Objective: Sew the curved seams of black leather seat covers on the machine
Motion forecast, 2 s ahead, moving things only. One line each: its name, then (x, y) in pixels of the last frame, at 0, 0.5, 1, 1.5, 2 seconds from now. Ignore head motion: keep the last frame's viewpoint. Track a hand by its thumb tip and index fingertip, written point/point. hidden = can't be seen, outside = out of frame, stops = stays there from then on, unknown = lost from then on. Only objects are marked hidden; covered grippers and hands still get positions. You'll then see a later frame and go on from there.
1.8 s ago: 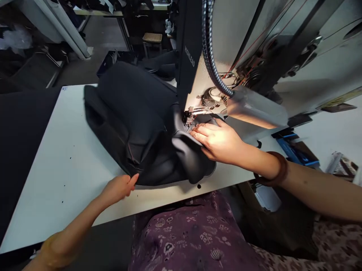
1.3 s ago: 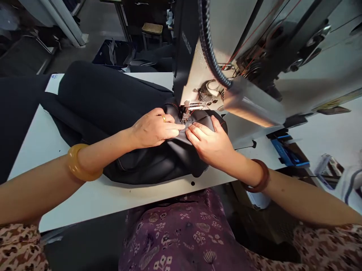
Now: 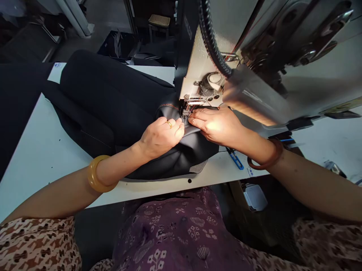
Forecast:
right hand: (197, 119)/(181, 114) (196, 135)/(186, 132) (197, 126)/(188, 124) (195, 122)/(184, 121) (198, 123)/(189, 122)

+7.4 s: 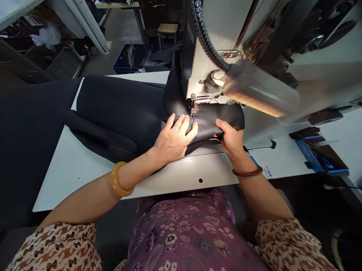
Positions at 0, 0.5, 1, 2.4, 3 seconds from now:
left hand: (187, 140)/(196, 125) (187, 135)/(197, 122) (176, 153)/(194, 133) (190, 127)/(196, 123) (158, 151)/(158, 159)
right hand: (216, 120)/(220, 120) (215, 116)/(218, 115) (196, 144)/(197, 141) (214, 103)/(212, 109) (198, 159)/(196, 159)

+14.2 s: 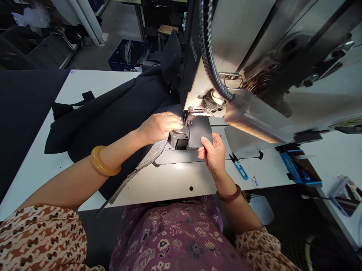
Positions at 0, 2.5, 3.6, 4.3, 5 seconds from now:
black leather seat cover: (124, 114) (122, 128) (56, 123) (138, 90) hidden
blue thread snips: (239, 168) (169, 81) (232, 142) hidden hidden
left hand: (174, 124)/(181, 132) (167, 84)/(168, 86) (154, 149)/(163, 150) (130, 124)/(131, 105) outside
right hand: (202, 137)/(206, 138) (168, 81)/(173, 77) (224, 149)/(231, 150) unknown

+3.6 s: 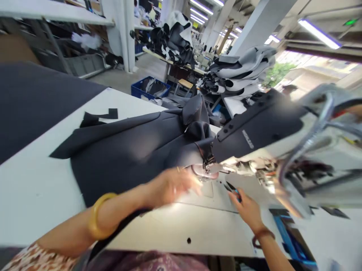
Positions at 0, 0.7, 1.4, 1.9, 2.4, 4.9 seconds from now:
black leather seat cover: (136, 147) (180, 130) hidden hidden hidden (175, 122)
blue thread snips: (235, 193) hidden hidden hidden hidden (264, 246)
left hand: (183, 185)/(191, 189) (152, 149)/(159, 134) unknown

